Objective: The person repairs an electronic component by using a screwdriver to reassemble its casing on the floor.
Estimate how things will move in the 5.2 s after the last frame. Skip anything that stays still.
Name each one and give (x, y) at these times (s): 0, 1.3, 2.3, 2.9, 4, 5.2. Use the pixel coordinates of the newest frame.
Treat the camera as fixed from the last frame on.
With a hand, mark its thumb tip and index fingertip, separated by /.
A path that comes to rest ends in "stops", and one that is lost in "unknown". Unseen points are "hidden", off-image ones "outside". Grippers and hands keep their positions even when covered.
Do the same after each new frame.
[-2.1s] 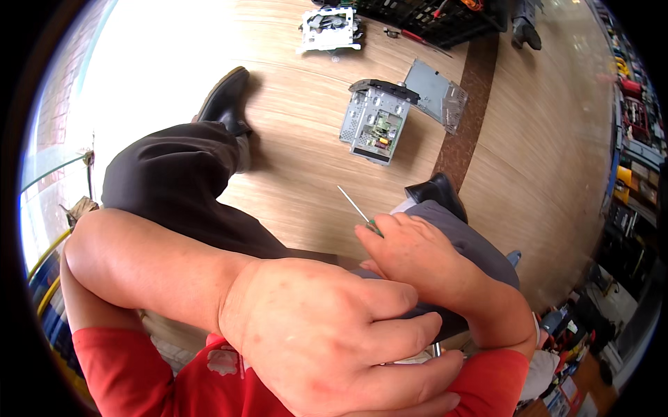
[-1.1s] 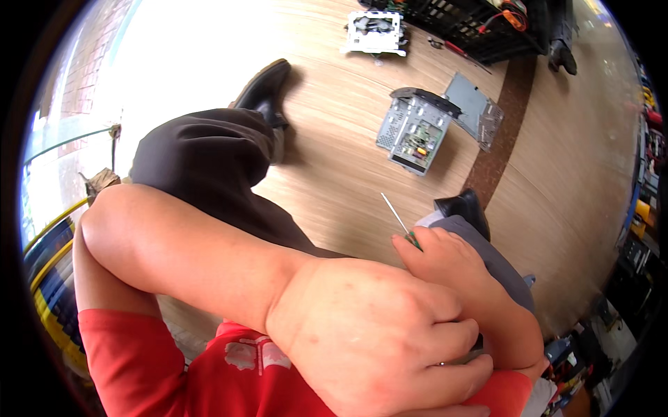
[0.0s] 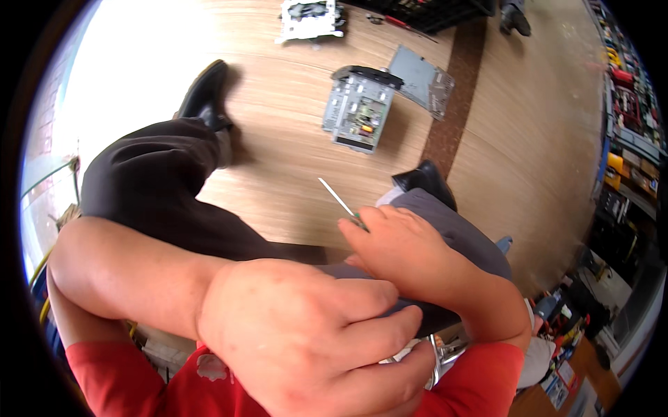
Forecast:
left hand: (387, 395)/(406, 375) (386, 383)/(418, 375) (404, 400)/(435, 390) (384, 400)/(422, 380) (386, 402)/(422, 380) (395, 397)/(436, 386)

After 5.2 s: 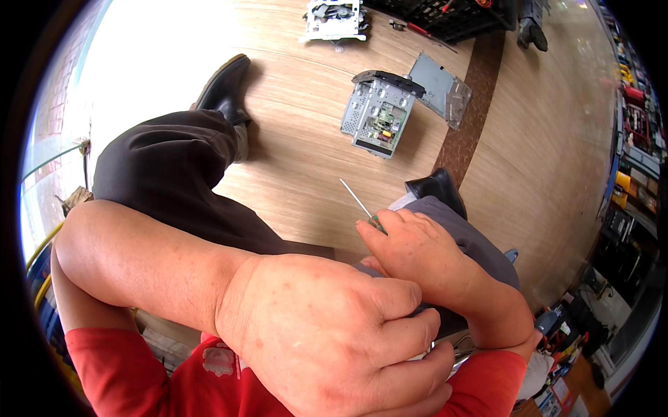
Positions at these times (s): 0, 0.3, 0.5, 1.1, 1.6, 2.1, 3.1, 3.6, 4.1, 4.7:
left hand: (413, 392)/(454, 380) (392, 395)/(431, 377) (396, 397)/(433, 379) (406, 392)/(431, 374) (405, 387)/(441, 373) (383, 395)/(423, 369) (391, 393)/(427, 375) (384, 393)/(419, 373) (391, 396)/(429, 377) (391, 390)/(425, 373)

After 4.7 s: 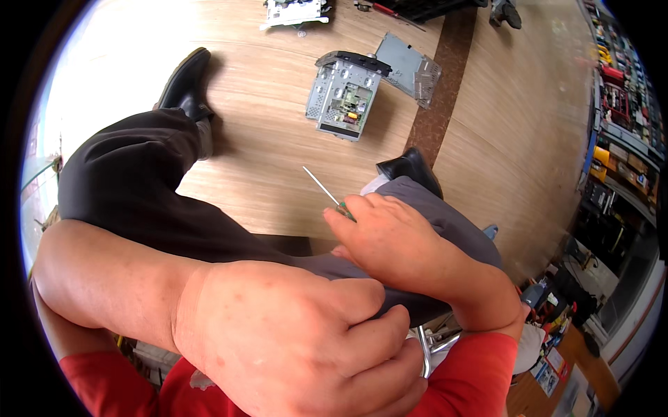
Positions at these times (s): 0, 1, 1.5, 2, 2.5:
left hand: (374, 394)/(410, 371) (391, 395)/(429, 374) (385, 380)/(421, 361) (368, 396)/(408, 372) (373, 391)/(409, 369)

